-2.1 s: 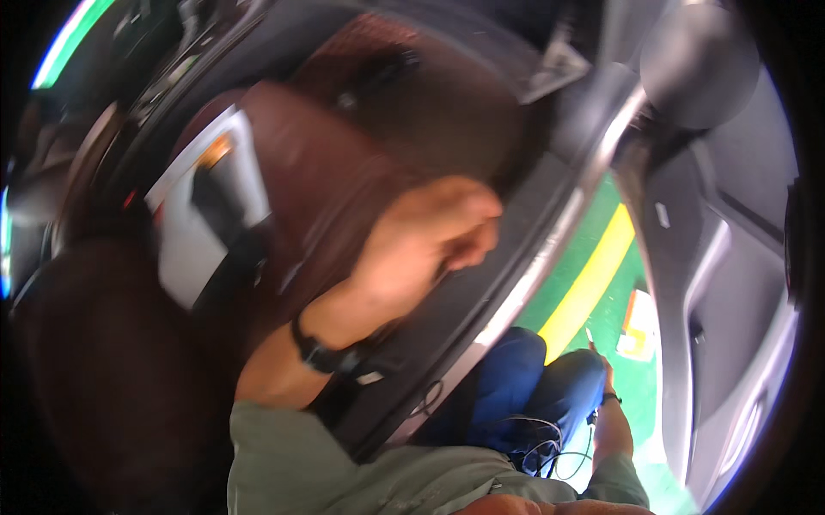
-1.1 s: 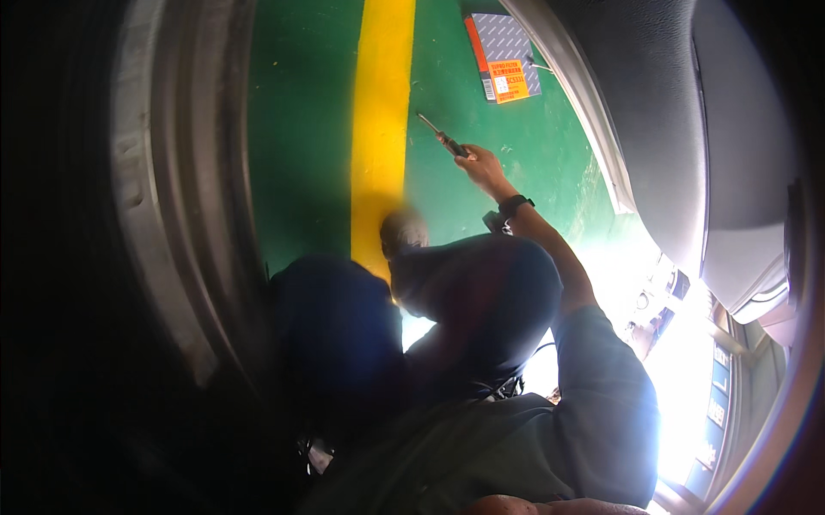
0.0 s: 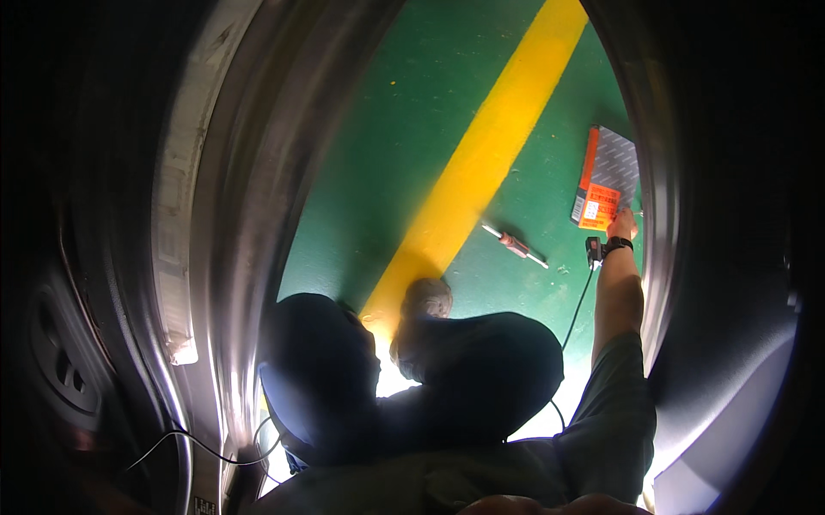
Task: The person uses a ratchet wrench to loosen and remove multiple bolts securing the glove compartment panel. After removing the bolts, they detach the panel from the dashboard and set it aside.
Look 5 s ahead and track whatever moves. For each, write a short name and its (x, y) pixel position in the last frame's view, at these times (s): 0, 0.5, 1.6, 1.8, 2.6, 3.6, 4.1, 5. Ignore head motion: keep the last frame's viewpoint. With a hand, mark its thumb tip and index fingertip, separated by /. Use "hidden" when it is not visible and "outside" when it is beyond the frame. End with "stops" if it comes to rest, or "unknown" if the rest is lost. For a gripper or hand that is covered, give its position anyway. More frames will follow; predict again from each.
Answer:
ratchet wrench with extension bar: (633, 214) (619, 260) hidden outside hidden hidden hidden hidden
long chrome socket: hidden hidden hidden (648, 411) (626, 462) hidden hidden hidden
right hand: (618, 204)/(617, 207) (604, 267)/(598, 262) (628, 490)/(578, 490) (621, 400)/(613, 389) (586, 510)/(548, 453) outside unknown

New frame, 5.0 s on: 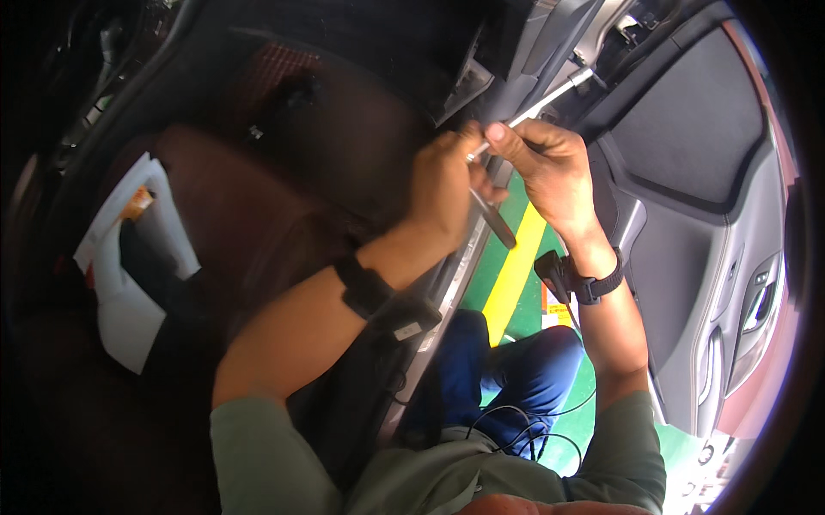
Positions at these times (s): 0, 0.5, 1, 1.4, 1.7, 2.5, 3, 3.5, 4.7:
ratchet wrench with extension bar: (478, 174) (412, 117) (416, 107) (423, 111) (424, 112) (414, 96) (409, 97) (372, 73) (410, 85)
left hand: (472, 122)/(485, 152) (413, 84)/(417, 87) (412, 64)/(413, 64) (421, 69)/(418, 67) (421, 70)/(416, 68) (409, 62)/(421, 69) (415, 108)/(402, 65) (401, 60)/(399, 83) (417, 87)/(404, 65)
right hand: (493, 129)/(487, 149) (421, 66)/(422, 84) (418, 41)/(415, 57) (423, 44)/(417, 57) (422, 44)/(415, 54) (459, 34)/(438, 39) (433, 17)/(421, 26) (418, 38)/(405, 38) (424, 31)/(414, 40)

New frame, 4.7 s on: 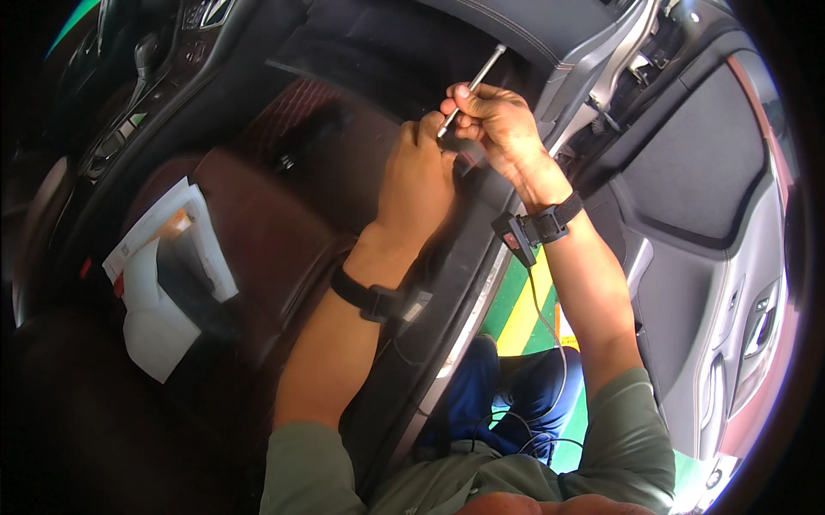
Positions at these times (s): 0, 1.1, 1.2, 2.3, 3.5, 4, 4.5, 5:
ratchet wrench with extension bar: (442, 138) (443, 146) (440, 140) (418, 119) (421, 135) (459, 100) (425, 136) (421, 137)
left hand: (449, 140)/(438, 119) (452, 130)/(442, 127) (454, 131)/(448, 135) (454, 121)/(452, 121) (442, 116)/(453, 123) (454, 127)/(440, 126) (455, 122)/(443, 122) (462, 122)/(450, 120)
right hand: (456, 87)/(446, 93) (459, 80)/(450, 89) (462, 82)/(454, 92) (505, 47)/(484, 39) (508, 42)/(491, 36) (510, 44)/(495, 42) (500, 43)/(480, 41) (498, 50)/(480, 43)

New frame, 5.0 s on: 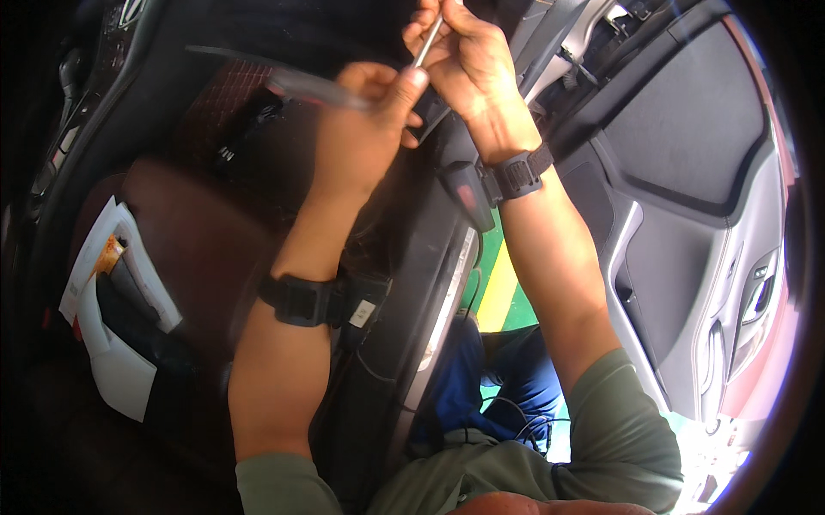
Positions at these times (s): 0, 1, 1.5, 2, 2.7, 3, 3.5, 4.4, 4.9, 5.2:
ratchet wrench with extension bar: (365, 102) (359, 104) (352, 109) (350, 96) (379, 121) (349, 96) (343, 101) (328, 98) (333, 95) (351, 105)
left hand: (415, 78)/(400, 77) (385, 112)/(374, 83) (388, 112)/(382, 89) (371, 92)/(372, 101) (397, 98)/(375, 84) (362, 75)/(381, 96) (381, 103)/(365, 85) (370, 89)/(363, 83) (370, 84)/(362, 82) (394, 96)/(387, 95)
right hand: outside (400, 34)/(390, 36) (396, 49)/(384, 48) (393, 40)/(389, 46) (401, 33)/(389, 41) (411, 32)/(392, 29) (415, 23)/(398, 25) outside stops

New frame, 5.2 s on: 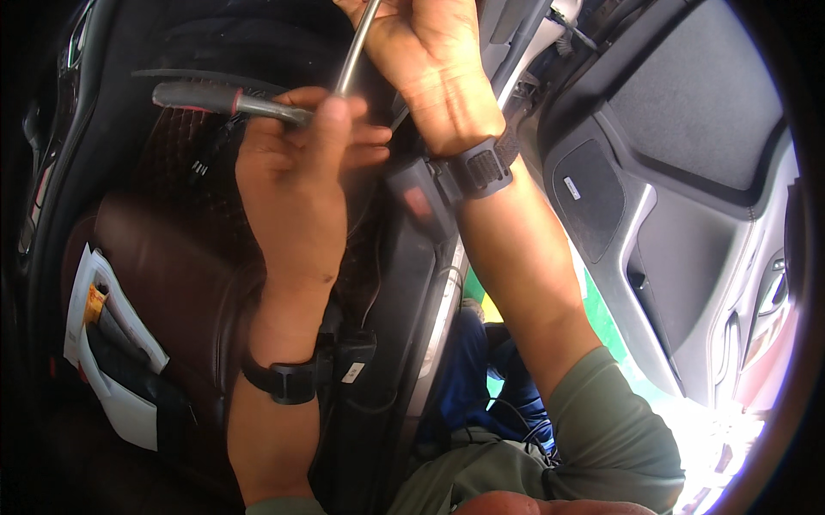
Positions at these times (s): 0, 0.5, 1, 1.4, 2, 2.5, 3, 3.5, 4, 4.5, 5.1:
ratchet wrench with extension bar: (287, 113) (293, 114) (286, 116) (314, 121) (307, 118) (341, 131) (353, 133) (336, 125) (340, 126) (305, 118) (346, 120)
left hand: (331, 95)/(330, 92) (338, 95)/(338, 92) (333, 102)/(330, 94) (351, 103)/(349, 98) (328, 98)/(303, 111) (302, 81)/(329, 101) (299, 62)/(337, 88) (304, 57)/(327, 73) (306, 62)/(330, 77) (304, 130)/(308, 71) (311, 86)/(356, 88)
right hand: outside outside outside outside outside outside (362, 149)/(375, 170) (364, 118)/(372, 146) (411, 26)/(386, 37) outside/(335, 1) outside/(348, 9)

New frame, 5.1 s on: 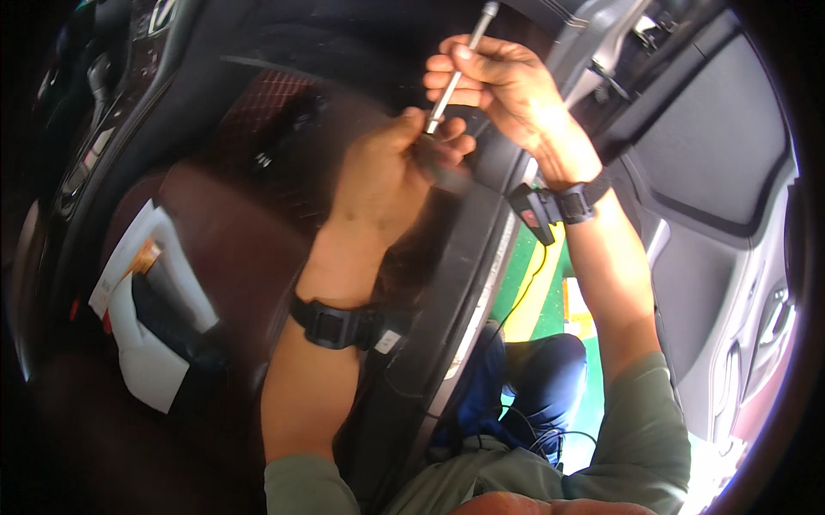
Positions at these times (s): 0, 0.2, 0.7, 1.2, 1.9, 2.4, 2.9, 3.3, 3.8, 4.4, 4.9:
ratchet wrench with extension bar: (431, 139) (405, 134) (407, 135) (406, 135) (402, 135) (385, 135) (295, 134) (252, 136) (228, 139) (240, 142) (249, 112)
left hand: (408, 107)/(441, 115) (394, 103)/(436, 111) (406, 103)/(450, 113) (405, 102)/(453, 110) (398, 100)/(446, 112) (394, 102)/(424, 110) (300, 105)/(317, 109) (257, 113)/(271, 111) (227, 119)/(236, 119) (239, 119)/(250, 116) (249, 88)/(263, 77)
right hand: (458, 43)/(440, 50) (449, 39)/(438, 48) (459, 46)/(440, 52) (464, 46)/(441, 53) (468, 44)/(445, 48) outside outside outside (402, 238)/(396, 244) (404, 205)/(393, 196) (423, 265)/(422, 256)

